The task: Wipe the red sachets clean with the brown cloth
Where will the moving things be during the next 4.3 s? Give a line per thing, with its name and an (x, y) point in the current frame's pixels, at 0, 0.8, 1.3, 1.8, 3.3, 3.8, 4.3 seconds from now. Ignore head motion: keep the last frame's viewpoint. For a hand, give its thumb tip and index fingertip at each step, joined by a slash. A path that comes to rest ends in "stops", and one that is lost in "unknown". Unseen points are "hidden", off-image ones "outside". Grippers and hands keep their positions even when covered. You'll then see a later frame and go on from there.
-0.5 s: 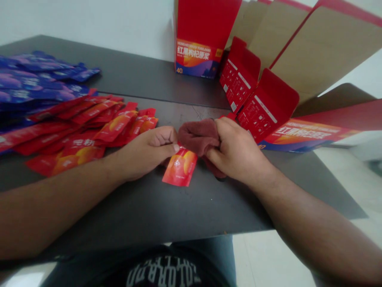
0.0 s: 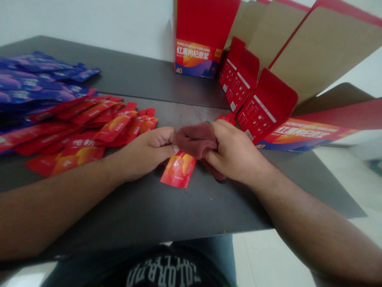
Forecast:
brown cloth: (196, 141) (200, 137) (198, 138) (192, 148) (187, 159) (185, 165) (181, 174)
red sachet: (180, 165) (181, 163) (180, 163) (179, 163) (181, 155) (183, 146) (184, 147)
right hand: (206, 149)/(205, 145) (206, 147)/(206, 143) (207, 149)/(205, 145) (203, 155)/(199, 150) (200, 161)/(195, 157) (200, 164)/(193, 161) (195, 171)/(189, 169)

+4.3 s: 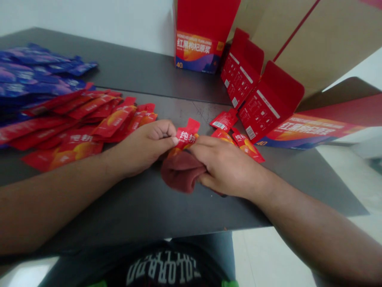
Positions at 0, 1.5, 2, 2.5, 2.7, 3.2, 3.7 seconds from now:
brown cloth: (181, 171) (188, 152) (180, 174) (194, 143) (184, 177) (187, 179) (182, 180)
right hand: (196, 168)/(189, 165) (200, 155)/(196, 151) (193, 166)/(187, 163) (205, 148)/(203, 145) (198, 165)/(192, 164) (203, 168)/(194, 165) (195, 166)/(187, 163)

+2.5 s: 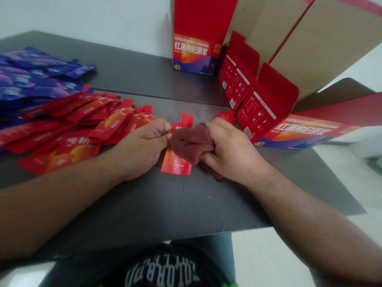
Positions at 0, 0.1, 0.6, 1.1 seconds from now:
brown cloth: (192, 144) (182, 179) (185, 180) (180, 182)
right hand: (203, 149)/(201, 147) (196, 166)/(190, 166) (201, 169)/(192, 167) (193, 168)/(185, 165)

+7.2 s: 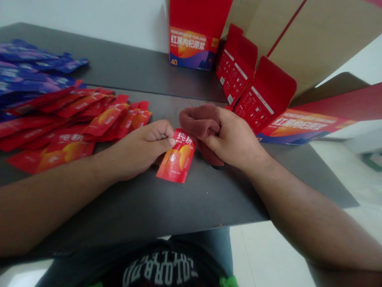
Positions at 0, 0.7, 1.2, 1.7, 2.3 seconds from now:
brown cloth: (201, 125) (196, 157) (198, 154) (198, 148) (210, 132)
red sachet: (177, 155) (185, 122) (180, 155) (180, 148) (182, 146)
left hand: (178, 141)/(173, 144) (179, 143)/(183, 143) unknown
right hand: (201, 135)/(193, 124) (179, 167)/(178, 149) (186, 163)/(184, 145) (189, 155)/(184, 143) (198, 134)/(200, 123)

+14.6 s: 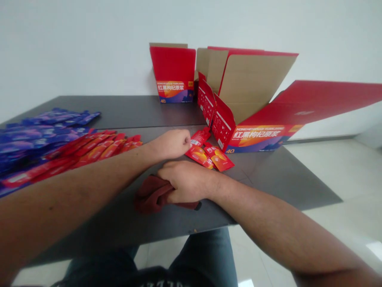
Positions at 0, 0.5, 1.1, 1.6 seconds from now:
brown cloth: (154, 194) (151, 196) (158, 189) (170, 171)
red sachet: (200, 137) (189, 137) (172, 136) (158, 145)
right hand: (160, 198)/(164, 189) (159, 197)/(159, 189) (161, 195)/(159, 188) (159, 173)/(162, 161)

